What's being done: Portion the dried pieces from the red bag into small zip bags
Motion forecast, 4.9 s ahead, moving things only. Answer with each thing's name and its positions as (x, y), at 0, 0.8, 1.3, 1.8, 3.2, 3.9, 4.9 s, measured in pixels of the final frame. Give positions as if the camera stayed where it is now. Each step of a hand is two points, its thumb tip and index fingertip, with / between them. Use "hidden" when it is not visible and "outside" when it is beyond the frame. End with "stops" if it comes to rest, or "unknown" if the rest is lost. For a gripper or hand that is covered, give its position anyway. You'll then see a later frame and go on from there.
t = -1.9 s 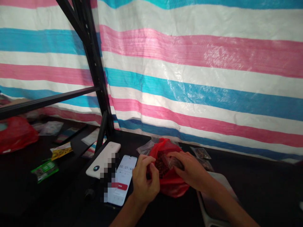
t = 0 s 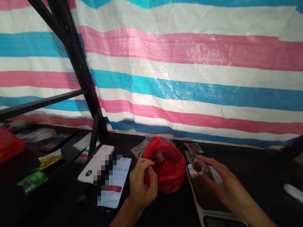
small clear zip bag: (199, 166) (181, 161) (209, 182) (209, 182) (179, 157) (174, 168) (175, 171)
left hand: (150, 167)/(155, 166) (145, 163)/(149, 161) (146, 163)/(150, 162) (146, 163)/(149, 163) (183, 165)/(180, 151) (167, 156)/(172, 160) (169, 164)/(174, 166)
right hand: (200, 172)/(196, 158) (180, 165)/(171, 152) (223, 175)/(222, 156) (236, 171)/(234, 165) (180, 154)/(181, 143) (182, 157)/(185, 149) (180, 162)/(181, 153)

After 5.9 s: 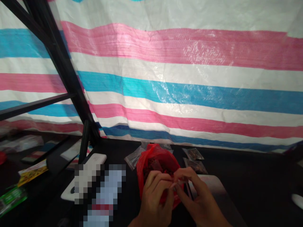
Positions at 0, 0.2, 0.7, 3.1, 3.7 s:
small clear zip bag: (174, 186) (174, 186) (175, 183) (209, 168) (209, 168)
small clear zip bag: hidden hidden hidden (144, 164) (136, 160)
left hand: (169, 184)/(176, 189) (171, 183)/(177, 186) (168, 182)/(176, 183) (139, 156)/(141, 155) (132, 157)/(132, 155)
right hand: (176, 182)/(174, 178) (176, 179)/(175, 167) (177, 178)/(180, 175) unknown

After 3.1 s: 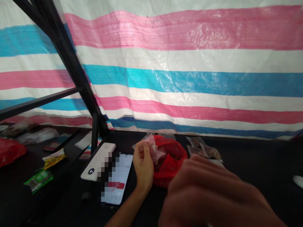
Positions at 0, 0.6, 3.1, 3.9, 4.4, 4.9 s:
small clear zip bag: (151, 148) (144, 145) (168, 185) (167, 159) (168, 162) (143, 153)
small clear plastic scoop cup: (162, 151) (162, 151) (170, 153) (173, 155) (177, 153) (172, 156)
left hand: (147, 142)/(149, 141) (140, 142)/(141, 141) (170, 180)/(165, 188) (171, 163)/(168, 148) (175, 160)/(173, 152) (149, 145)/(145, 144)

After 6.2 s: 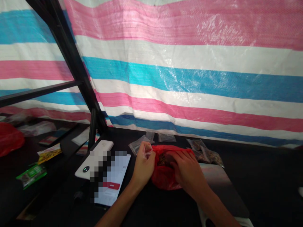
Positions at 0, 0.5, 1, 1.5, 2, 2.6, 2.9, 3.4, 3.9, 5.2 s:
small clear zip bag: (148, 152) (150, 151) (160, 159) (161, 159) (148, 179) (147, 174) (148, 166) (155, 168) (152, 169) (151, 171)
small clear plastic scoop cup: (169, 160) (166, 163) (169, 154) (175, 150) (167, 165) (164, 167) (168, 164) (163, 165) (168, 160) (158, 166)
left hand: (154, 150)/(152, 150) (155, 151)/(153, 146) (162, 157)/(162, 153) (164, 157)/(162, 151) (154, 170)/(148, 174) (154, 176)/(150, 170) (159, 164)/(152, 161) (161, 166)/(161, 164) (158, 163)/(156, 167) (158, 166)/(157, 166)
right hand: (174, 162)/(167, 156) (172, 169)/(161, 159) (173, 159)/(168, 149) (179, 156)/(173, 147) (172, 167)/(161, 162) (170, 173)/(161, 163) (170, 170)/(163, 160) (170, 168)/(159, 160) (178, 165)/(166, 158) (168, 170)/(157, 162)

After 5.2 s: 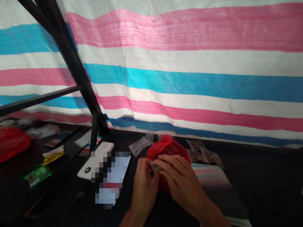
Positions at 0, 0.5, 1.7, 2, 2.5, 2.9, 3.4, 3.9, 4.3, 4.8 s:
small clear zip bag: (150, 172) (147, 170) (147, 168) (149, 169) (145, 168) (139, 185) (148, 189) (145, 191) (143, 185) (153, 178)
small clear plastic scoop cup: (156, 166) (166, 158) (156, 162) (150, 164) (167, 158) (161, 171) (161, 169) (161, 175) (161, 164) (154, 169)
left hand: (157, 166)/(155, 167) (151, 164)/(151, 167) (154, 162)/(153, 166) (157, 166)/(155, 167) (151, 163)/(150, 163) (146, 175)/(144, 178) (156, 181)/(154, 185) (156, 181)/(153, 184) (153, 175)/(150, 183) (163, 172)/(160, 175)
right hand: (166, 170)/(155, 162) (173, 160)/(164, 152) (165, 165)/(158, 157) (163, 170)/(152, 163) (171, 161)/(165, 153) (169, 172)/(160, 171) (167, 172)/(157, 170) (167, 173)/(158, 168) (169, 165)/(163, 159) (170, 174)/(159, 166)

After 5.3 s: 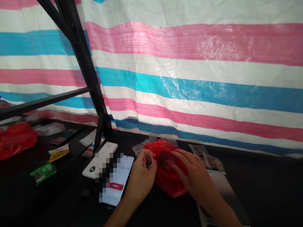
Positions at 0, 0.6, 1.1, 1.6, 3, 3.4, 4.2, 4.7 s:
small clear zip bag: (148, 162) (168, 162) (202, 164) (217, 187) (215, 183) (188, 165) (174, 157) (171, 156)
small clear plastic scoop cup: (169, 165) (167, 162) (165, 161) stops
left hand: (155, 158)/(155, 159) (171, 150)/(171, 155) (173, 164)/(171, 156) (173, 174)/(178, 178) (161, 163)/(168, 165) (144, 153)/(150, 155) stops
right hand: (175, 163)/(170, 152) (167, 174)/(164, 156) (198, 168)/(197, 155) (226, 177)/(220, 159) (209, 187)/(209, 172) (184, 167)/(179, 156) (176, 159)/(167, 149) (174, 156)/(165, 147)

